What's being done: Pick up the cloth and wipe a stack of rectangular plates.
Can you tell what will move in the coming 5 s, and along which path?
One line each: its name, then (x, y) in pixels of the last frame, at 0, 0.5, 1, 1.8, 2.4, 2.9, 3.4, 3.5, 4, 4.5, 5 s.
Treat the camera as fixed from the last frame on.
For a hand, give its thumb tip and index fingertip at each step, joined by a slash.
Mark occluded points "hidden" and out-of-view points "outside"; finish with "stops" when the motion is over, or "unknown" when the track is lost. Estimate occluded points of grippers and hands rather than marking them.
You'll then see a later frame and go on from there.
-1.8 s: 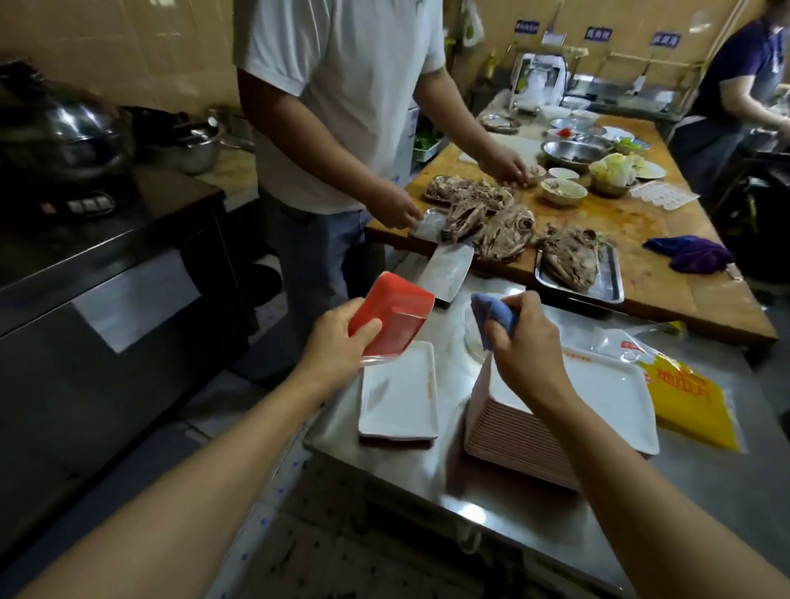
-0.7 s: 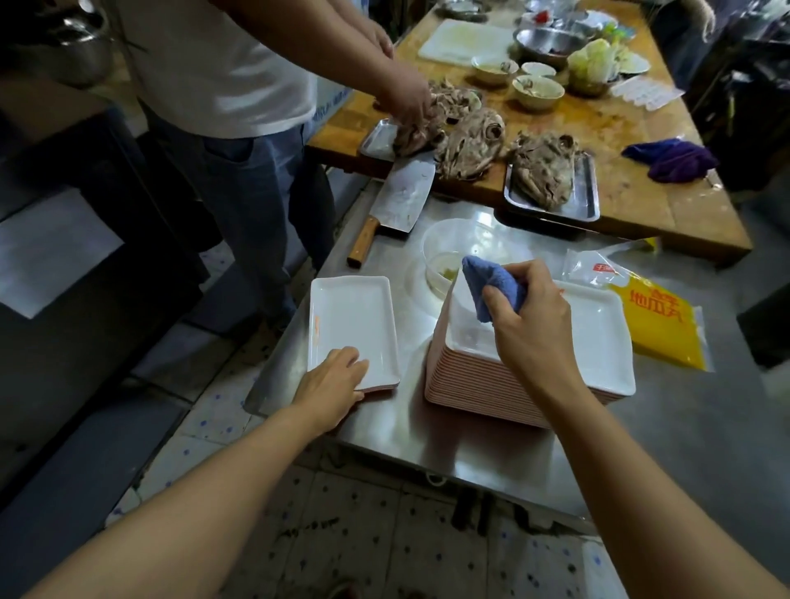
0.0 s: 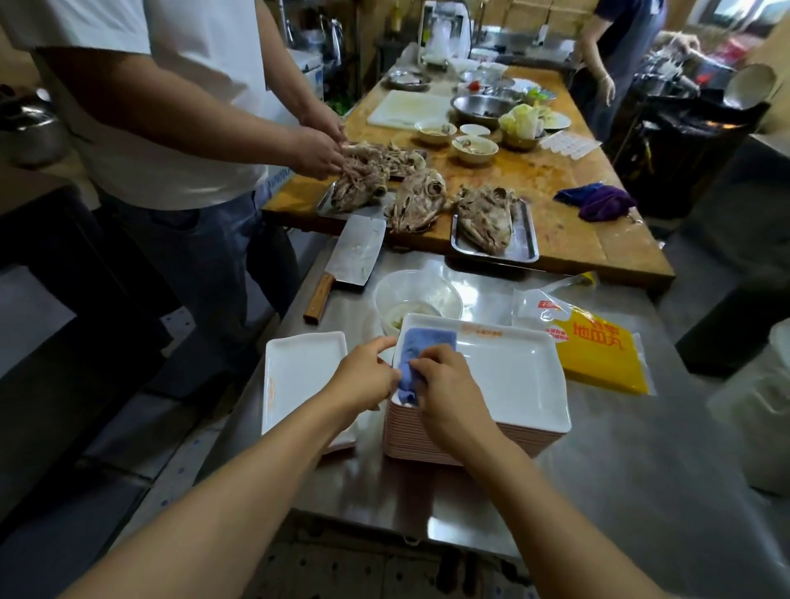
blue cloth: (422, 354) (498, 344) (522, 402) (526, 401) (588, 415) (632, 403) (572, 283) (500, 259) (435, 303) (478, 361) (513, 384)
red and white rectangular plate: (483, 373) (483, 373) (483, 373) (483, 373) (482, 373) (510, 368) (435, 357) (417, 373) (379, 396) (429, 341) (441, 338)
left hand: (395, 377)/(401, 334) (390, 383)/(403, 347) (388, 383)/(400, 347) (392, 370)/(401, 339) (480, 417)/(488, 373) (496, 374)/(509, 362) (401, 324)/(406, 313) (387, 337)/(392, 324) (353, 354)/(359, 339) (379, 313)/(378, 308) (384, 307)/(357, 274)
right hand: (411, 382)/(409, 366) (484, 359)/(492, 331) (527, 414)/(519, 422) (531, 426)/(520, 404) (606, 424)/(587, 407) (641, 408)/(643, 397) (579, 298)/(578, 264) (508, 289)/(506, 238) (440, 303)/(438, 261) (462, 364)/(509, 313) (486, 386)/(509, 342)

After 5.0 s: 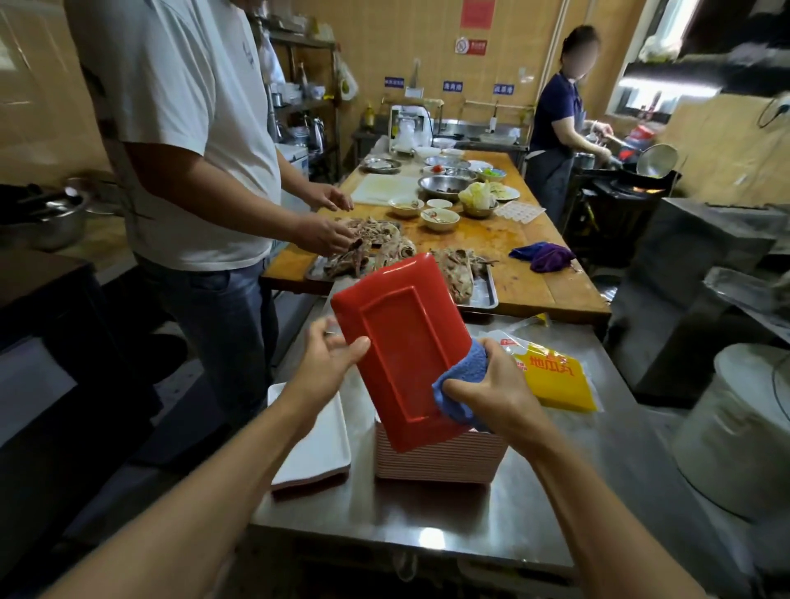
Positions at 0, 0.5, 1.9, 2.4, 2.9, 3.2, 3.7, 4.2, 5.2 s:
blue cloth: (460, 383) (469, 362) (355, 374) (388, 362) (369, 359) (376, 369) (391, 373) (413, 374) (401, 387)
red and white rectangular plate: (406, 351) (409, 363) (387, 363) (318, 382) (261, 369) (295, 404) (310, 431) (307, 423) (306, 423)
left hand: (367, 335)/(347, 315) (400, 328)/(403, 301) (333, 355)/(339, 352) (263, 366)/(270, 355) (223, 357)/(228, 341) (301, 409)/(303, 403) (324, 463)/(322, 459) (324, 473)/(320, 451) (377, 400)/(377, 374)
right hand: (442, 385)/(456, 354) (447, 370)/(466, 318) (337, 407)/(339, 362) (388, 368)/(388, 348) (368, 354)/(376, 355) (377, 361)/(380, 363) (391, 368)/(395, 365) (414, 370)/(416, 366) (404, 406)/(391, 394)

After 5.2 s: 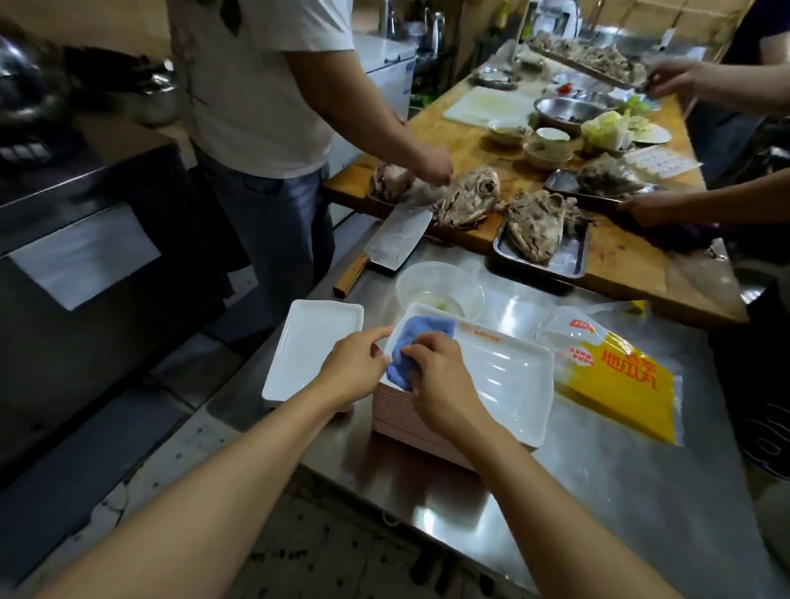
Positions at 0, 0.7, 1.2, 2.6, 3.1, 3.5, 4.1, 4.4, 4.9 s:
blue cloth: (416, 346) (519, 358) (502, 410) (513, 435) (536, 413) (568, 392) (474, 294) (347, 299) (348, 297)
red and white rectangular plate: (468, 373) (468, 373) (468, 373) (468, 373) (462, 367) (470, 362) (371, 331) (329, 366) (303, 367)
left hand: (384, 352)/(395, 323) (382, 354)/(395, 333) (381, 357)/(391, 334) (381, 352)/(384, 326) (446, 409)/(464, 385) (451, 391)/(466, 384) (349, 321)/(359, 310) (304, 348)/(316, 332) (267, 352)/(275, 337)
right hand: (412, 370)/(403, 351) (506, 370)/(511, 353) (501, 428)/(496, 433) (529, 435)/(521, 418) (562, 407)/(554, 397) (594, 395)/(594, 389) (491, 307)/(492, 292) (353, 307)/(359, 283) (357, 292)/(362, 285)

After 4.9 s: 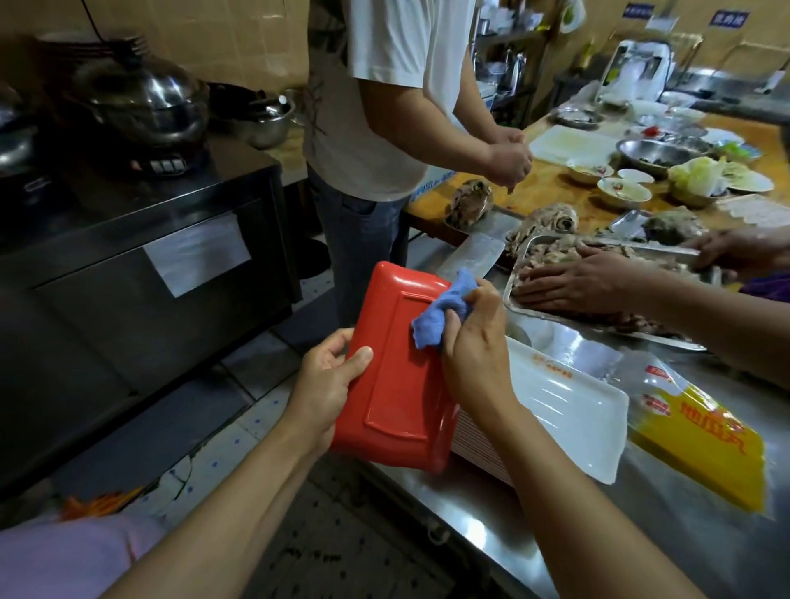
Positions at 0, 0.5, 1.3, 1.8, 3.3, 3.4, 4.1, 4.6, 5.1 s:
blue cloth: (444, 311) (431, 379) (442, 354) (448, 323) (427, 331) (433, 320) (489, 338) (512, 360) (514, 372)
red and white rectangular plate: (401, 367) (398, 340) (399, 357) (387, 329) (338, 346) (337, 336) (383, 357) (387, 358) (389, 356)
left hand: (372, 349)/(380, 337) (362, 336)/(368, 334) (387, 330)/(378, 293) (344, 310)/(342, 294) (289, 326)/(288, 305) (292, 319)/(292, 296) (379, 401)/(387, 394) (396, 407)/(390, 398) (446, 358)/(449, 352)
right hand: (452, 308)/(459, 302) (437, 377)/(462, 358) (446, 356)/(458, 323) (455, 336)/(458, 292) (427, 322)/(429, 313) (439, 320)/(440, 303) (498, 333)/(495, 325) (521, 353)/(521, 342) (523, 366)/(520, 357)

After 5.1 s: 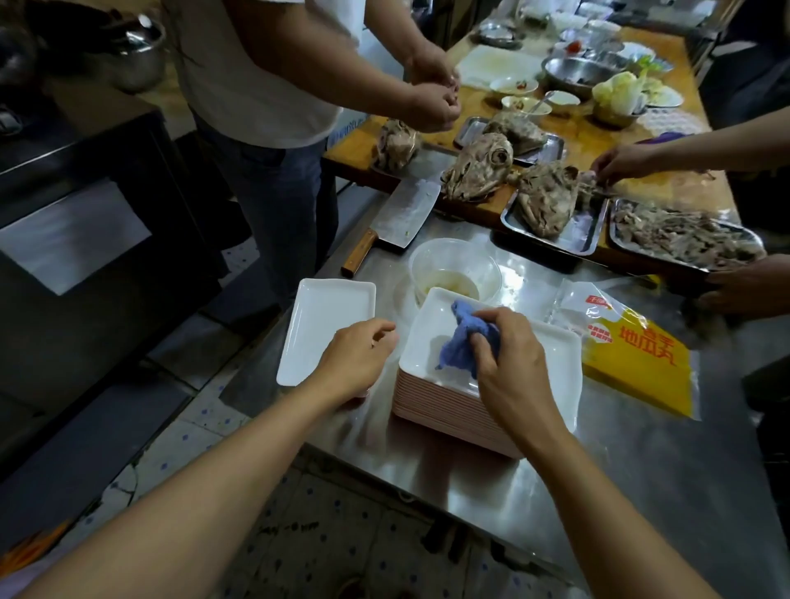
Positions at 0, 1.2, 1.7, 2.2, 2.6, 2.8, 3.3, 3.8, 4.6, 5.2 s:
blue cloth: (467, 337) (533, 360) (439, 380) (488, 395) (552, 419) (584, 400) (610, 382) (582, 306) (339, 275) (394, 323)
red and white rectangular plate: (491, 358) (491, 358) (491, 358) (491, 358) (491, 358) (497, 359) (514, 358) (509, 307) (316, 367) (337, 295)
left hand: (391, 330)/(394, 321) (405, 347)/(413, 321) (401, 347)/(411, 322) (401, 341)/(416, 317) (403, 337)/(403, 317) (480, 388)/(487, 342) (492, 383)/(511, 368) (465, 309)/(472, 292) (291, 334)/(291, 320) (297, 283)/(289, 282)
right hand: (476, 329)/(471, 320) (525, 379)/(535, 348) (451, 402)/(443, 375) (513, 440)/(501, 412) (583, 427)/(565, 402) (619, 421)/(599, 394) (638, 400)/(618, 374) (604, 331)/(594, 281) (353, 269)/(353, 247) (390, 324)/(413, 297)

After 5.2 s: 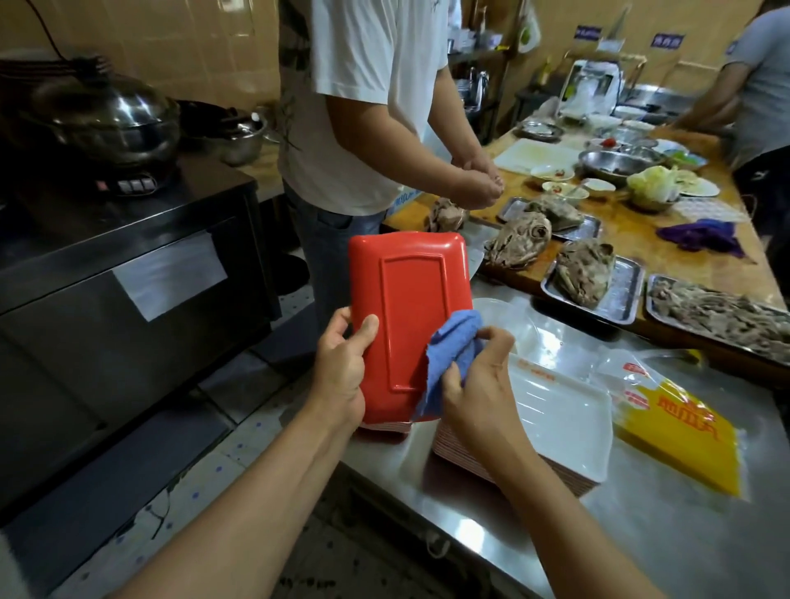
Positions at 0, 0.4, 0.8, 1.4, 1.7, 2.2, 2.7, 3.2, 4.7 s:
blue cloth: (451, 354) (468, 364) (505, 369) (482, 337) (489, 343) (435, 364) (429, 344) (443, 333) (534, 379)
red and white rectangular plate: (411, 326) (428, 333) (442, 354) (417, 336) (423, 327) (444, 330) (381, 340) (348, 324) (383, 367)
left hand: (376, 316)/(373, 314) (395, 337)/(402, 326) (435, 322)/(419, 285) (388, 320)/(385, 297) (378, 312)/(377, 301) (389, 316)/(398, 309) (341, 326)/(347, 310) (301, 317)/(308, 299) (406, 401)/(407, 377)
right hand: (447, 355)/(468, 335) (456, 342)/(493, 321) (487, 363)/(505, 324) (490, 326)/(490, 290) (493, 348)/(506, 295) (424, 383)/(424, 326) (431, 340)/(438, 294) (450, 337)/(455, 323) (543, 382)/(540, 364)

